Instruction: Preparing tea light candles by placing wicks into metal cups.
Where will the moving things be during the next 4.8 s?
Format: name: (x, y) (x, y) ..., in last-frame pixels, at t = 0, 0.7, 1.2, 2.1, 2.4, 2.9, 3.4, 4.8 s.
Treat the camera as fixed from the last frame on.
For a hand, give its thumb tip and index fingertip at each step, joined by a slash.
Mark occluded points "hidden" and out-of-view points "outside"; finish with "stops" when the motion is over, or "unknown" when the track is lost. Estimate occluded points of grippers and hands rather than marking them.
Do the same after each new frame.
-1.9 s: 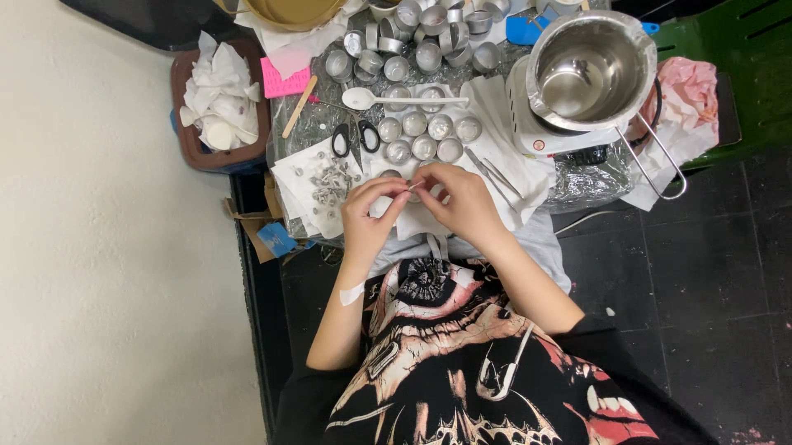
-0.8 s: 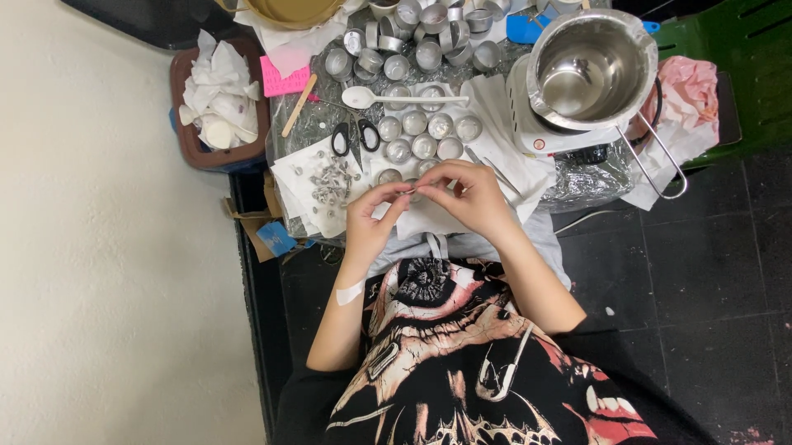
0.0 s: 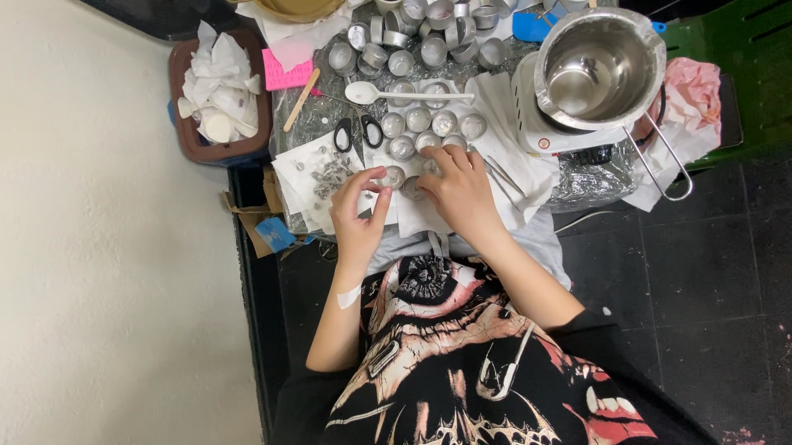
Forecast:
short wick with metal tab: hidden hidden hidden (332, 176) (427, 214) (436, 219) (468, 147) (454, 147)
left hand: (389, 189)/(381, 172) (354, 177)/(346, 163) (337, 173)/(334, 169) (331, 172)/(328, 171) (430, 221)/(427, 218) (434, 227)/(434, 220) (401, 209)/(397, 191) (393, 209)/(387, 191)
right hand: (425, 195)/(421, 188) (428, 187)/(427, 178) (461, 164)/(462, 157) (464, 168)/(462, 158) (438, 217)/(432, 211) (445, 226)/(442, 219) (470, 148)/(475, 144) (458, 151)/(460, 147)

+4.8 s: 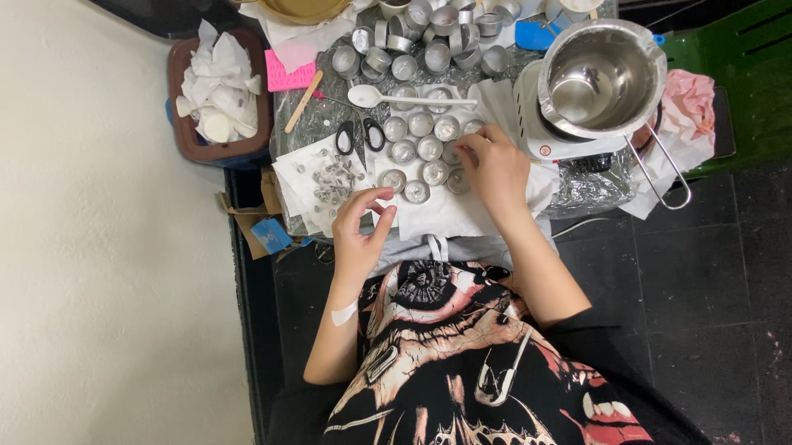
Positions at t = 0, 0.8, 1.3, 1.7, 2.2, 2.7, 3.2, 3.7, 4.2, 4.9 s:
short wick with metal tab: hidden hidden hidden hidden (346, 169) (405, 192) (410, 199) (413, 197) (415, 196) (418, 205)
left hand: (394, 210)/(388, 191) (392, 209)/(386, 192) (379, 201)/(373, 186) (346, 182)/(340, 169) (346, 172)/(344, 168) (401, 199)/(397, 187) (407, 203)/(403, 197) (409, 202)/(405, 197) (409, 199)/(394, 186) (408, 208)/(397, 201)
right hand: (458, 153)/(460, 149) (456, 153)/(457, 148) (463, 150)/(466, 143) (474, 158)/(475, 146) (453, 177)/(450, 163) (411, 202)/(410, 188) (418, 205)/(416, 194) (420, 199)/(418, 191) (420, 198)/(421, 186) (424, 204)/(426, 196)

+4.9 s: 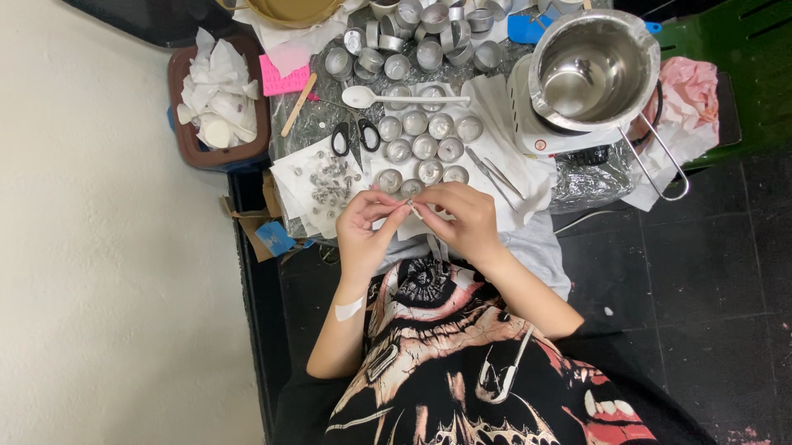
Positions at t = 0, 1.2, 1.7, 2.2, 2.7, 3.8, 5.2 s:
short wick with metal tab: (412, 206) (400, 204) (397, 206) (418, 204) (465, 130) stops
left hand: (403, 210)/(392, 204) (394, 207)/(390, 196) (389, 208)/(385, 197) (412, 205)/(406, 194) (405, 211)/(394, 193) (393, 211)/(381, 194) (345, 181)/(340, 182)
right hand: (418, 206)/(419, 197) (453, 172)/(465, 171) (472, 141)/(473, 131) (427, 214)/(427, 203) (469, 130)/(470, 127) (471, 130)/(471, 125) (390, 194)/(390, 187)

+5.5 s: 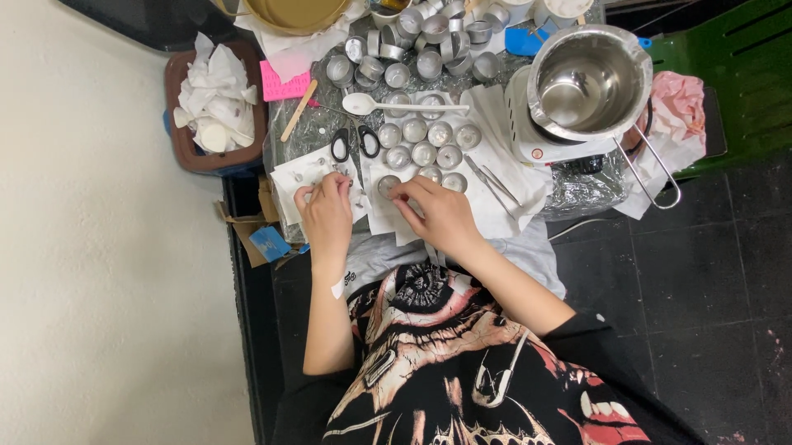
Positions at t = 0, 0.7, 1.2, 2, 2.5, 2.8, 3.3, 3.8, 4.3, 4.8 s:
short wick with metal tab: (348, 182) (343, 174) (355, 180) (425, 153) (421, 153) (420, 153) (422, 153) (426, 155) hidden hidden
left hand: (347, 182)/(340, 181) (344, 184)/(337, 173) (356, 197)/(342, 170) (359, 195)/(345, 174) (359, 196)/(345, 175) (358, 196)/(346, 174) (359, 195)/(346, 175) (355, 193)/(354, 177) (340, 187)/(345, 162) (344, 177)/(343, 171)
right hand: (396, 203)/(396, 197) (355, 188)/(354, 178) (362, 188)/(363, 182) (428, 157)/(433, 153) (426, 158)/(429, 151) (420, 161)/(421, 156) (426, 156)/(428, 152) (431, 147)/(434, 142) (406, 172)/(410, 168) (404, 180)/(406, 175)

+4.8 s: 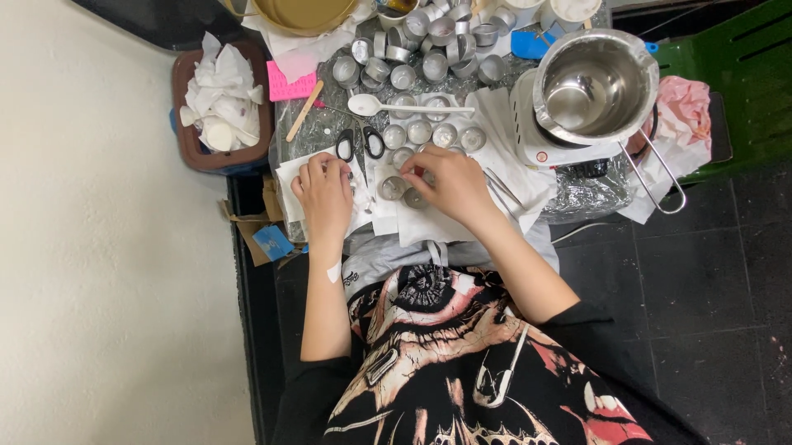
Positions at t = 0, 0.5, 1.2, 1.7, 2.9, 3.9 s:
short wick with metal tab: hidden (355, 175) (379, 181) (389, 184) (397, 174) (393, 133)
left hand: (346, 175)/(345, 170) (360, 177)/(351, 173) (376, 187)/(368, 172) (379, 190)/(377, 178) (385, 177)/(385, 172) (392, 136)/(392, 134)
right hand: (406, 178)/(408, 174) (394, 188)/(395, 179) (392, 189)/(387, 177) (400, 191)/(393, 181) (407, 190)/(410, 167) (437, 187)/(442, 169)

